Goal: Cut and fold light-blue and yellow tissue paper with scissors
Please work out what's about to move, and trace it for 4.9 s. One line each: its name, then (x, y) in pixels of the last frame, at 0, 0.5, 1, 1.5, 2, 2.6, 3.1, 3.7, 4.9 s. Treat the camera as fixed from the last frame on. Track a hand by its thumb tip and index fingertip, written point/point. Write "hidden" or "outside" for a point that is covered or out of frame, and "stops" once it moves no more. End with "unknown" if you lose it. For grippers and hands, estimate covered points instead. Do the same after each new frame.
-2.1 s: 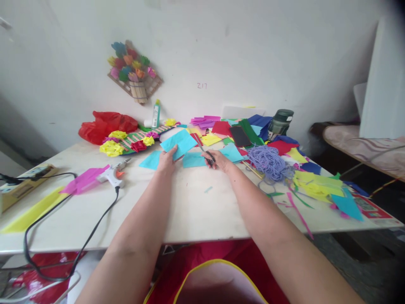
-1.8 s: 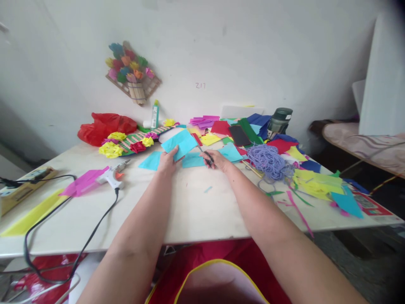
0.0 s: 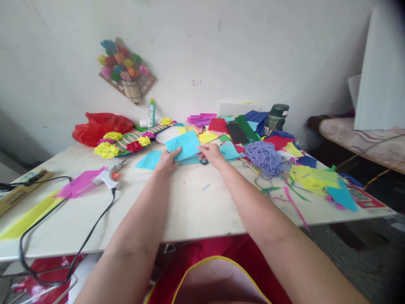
folded light-blue tissue paper: (184, 146) (188, 149) (190, 150) (189, 154) (188, 151) (160, 150) (182, 150) (187, 158) (180, 149)
right hand: (196, 147)/(198, 152) (201, 144)/(199, 145) (201, 146)/(202, 140) (200, 150)/(198, 139) (204, 142)/(203, 146) (216, 141)/(214, 142) (205, 141)/(202, 142) (199, 151)/(195, 149) (190, 155)/(187, 148)

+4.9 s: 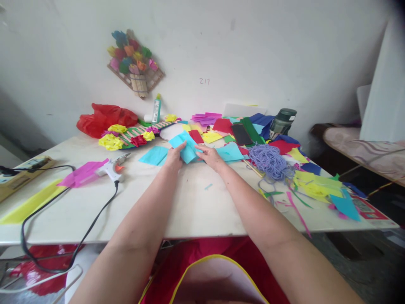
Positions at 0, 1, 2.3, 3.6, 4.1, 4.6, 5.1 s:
folded light-blue tissue paper: (185, 146) (180, 147) (169, 143) (181, 147) stops
black-handled scissors: hidden (209, 154) (231, 151) stops
long light-blue tissue strip: (199, 158) (199, 158) (195, 156) (203, 155) (207, 152) stops
left hand: (188, 143)/(184, 140) (181, 145)/(179, 141) (171, 142)/(168, 136) (182, 146)/(180, 140) stops
right hand: (195, 153)/(192, 146) (212, 156)/(210, 152) (198, 156)/(196, 149) (211, 161)/(205, 153) (216, 152)/(211, 147) (214, 153)/(210, 154) (213, 155)/(211, 155)

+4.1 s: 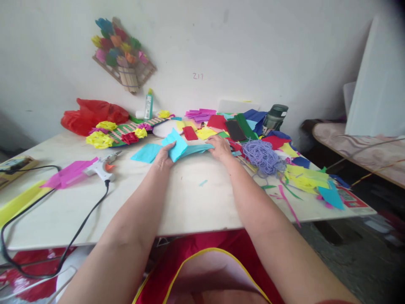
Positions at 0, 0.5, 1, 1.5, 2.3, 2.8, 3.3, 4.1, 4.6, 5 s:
long light-blue tissue strip: (201, 149) (200, 148) (200, 148) (201, 147) (206, 147) (201, 148) (208, 146) (192, 153) (189, 155) (189, 162)
left hand: (176, 143)/(175, 138) (176, 143)/(175, 137) (177, 143)/(175, 137) (177, 144)/(176, 137) (179, 144)/(177, 137) (178, 143)/(177, 137) (180, 144)/(179, 138) (172, 140)/(171, 134) (173, 141)/(170, 136) (184, 140)/(180, 136)
right hand: (210, 148)/(205, 143) (208, 149)/(204, 150) (208, 152)/(205, 151) (212, 150)/(210, 151) (234, 137)/(243, 134) (203, 151)/(199, 152) (208, 149)/(211, 150) (195, 158)/(191, 153) (190, 159)/(189, 160) (190, 141)/(189, 146)

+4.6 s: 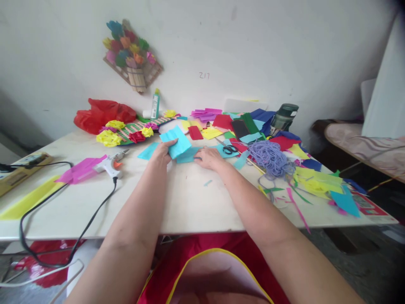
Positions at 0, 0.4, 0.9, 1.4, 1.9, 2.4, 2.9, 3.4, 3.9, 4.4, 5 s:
folded light-blue tissue paper: (176, 142) (185, 141) (188, 151) (193, 148) (192, 150) (193, 150) (193, 156) (188, 143) (193, 146) (195, 148) (191, 141)
long light-blue tissue strip: (194, 155) (211, 153) stops
left hand: (178, 140)/(176, 135) (190, 140)/(185, 136) (180, 135)/(180, 138) (185, 136)/(181, 142) (184, 139)/(178, 146) (186, 141)/(179, 148) (191, 145)/(187, 148) (183, 136)/(179, 141) (188, 142)/(187, 144) (195, 147)/(197, 145) (189, 141)/(190, 138)
right hand: (195, 159)/(194, 160) (195, 140)/(194, 146) (197, 152)/(199, 153) (201, 143)/(205, 147) (200, 144)/(208, 148) (203, 143)/(212, 148) (200, 146)/(211, 150) (202, 138)/(200, 146) (205, 144)/(208, 147) (201, 144)/(205, 148) (227, 148)/(227, 146)

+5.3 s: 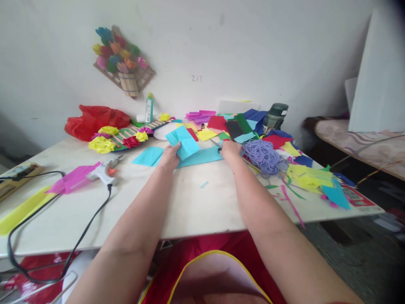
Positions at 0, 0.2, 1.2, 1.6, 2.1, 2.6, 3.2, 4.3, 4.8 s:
folded light-blue tissue paper: (182, 143) (181, 144) (172, 141) (167, 138) (169, 138) stops
black-handled scissors: (220, 148) (219, 149) (206, 139) (189, 148) (186, 150) stops
left hand: (183, 141)/(181, 136) (181, 140)/(179, 136) (169, 138)/(168, 134) (164, 137)/(167, 134) unknown
right hand: (222, 150)/(222, 149) (222, 152)/(222, 147) (204, 131)/(202, 141) (183, 143)/(185, 150) (181, 145)/(181, 154) (183, 146)/(182, 156) (184, 146)/(185, 155) (184, 146)/(188, 156) (183, 146)/(185, 154)

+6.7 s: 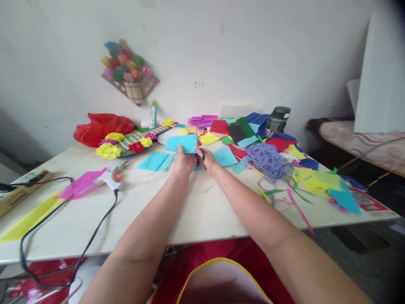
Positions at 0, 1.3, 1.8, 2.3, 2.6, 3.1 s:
black-handled scissors: (198, 151) (200, 150) (201, 150) (196, 152) (212, 143) (230, 150)
right hand: (195, 144)/(194, 153) (195, 144)/(198, 154) (195, 145)/(199, 152) (191, 149)/(192, 154) (207, 145)/(211, 146) (232, 152)/(234, 151)

